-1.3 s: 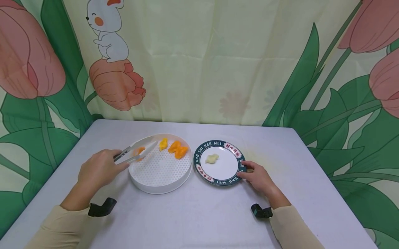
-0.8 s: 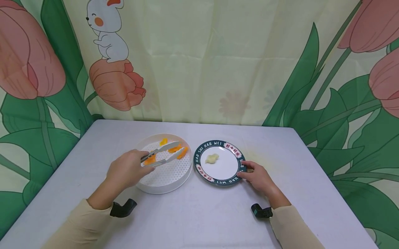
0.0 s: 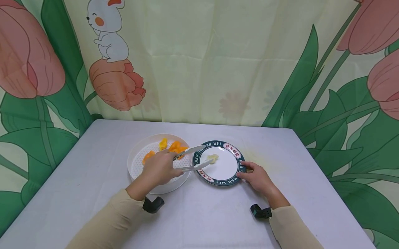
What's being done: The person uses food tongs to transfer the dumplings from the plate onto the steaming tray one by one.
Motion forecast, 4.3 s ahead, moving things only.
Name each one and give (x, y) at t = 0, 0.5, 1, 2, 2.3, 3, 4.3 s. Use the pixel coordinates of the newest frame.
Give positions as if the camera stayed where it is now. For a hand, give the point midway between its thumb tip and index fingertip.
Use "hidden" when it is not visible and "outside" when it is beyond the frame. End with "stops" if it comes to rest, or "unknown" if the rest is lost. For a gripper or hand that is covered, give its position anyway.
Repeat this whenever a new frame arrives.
metal food tongs with white tips: (191, 160) (196, 161) (198, 161) (187, 152) (177, 152) (149, 154) (148, 155)
pale cream dumpling: (213, 158) (213, 158) (213, 158) (205, 149) (196, 150) (171, 147) (166, 152)
left hand: (182, 167) (189, 167) (191, 168) (180, 159) (169, 158) (141, 162) (140, 163)

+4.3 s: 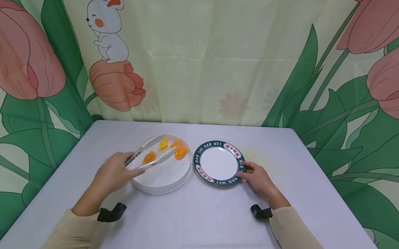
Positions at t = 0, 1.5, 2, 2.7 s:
metal food tongs with white tips: (148, 155) (200, 182) (201, 183) (202, 185)
left hand: (140, 164) (191, 191) (193, 196) (192, 199)

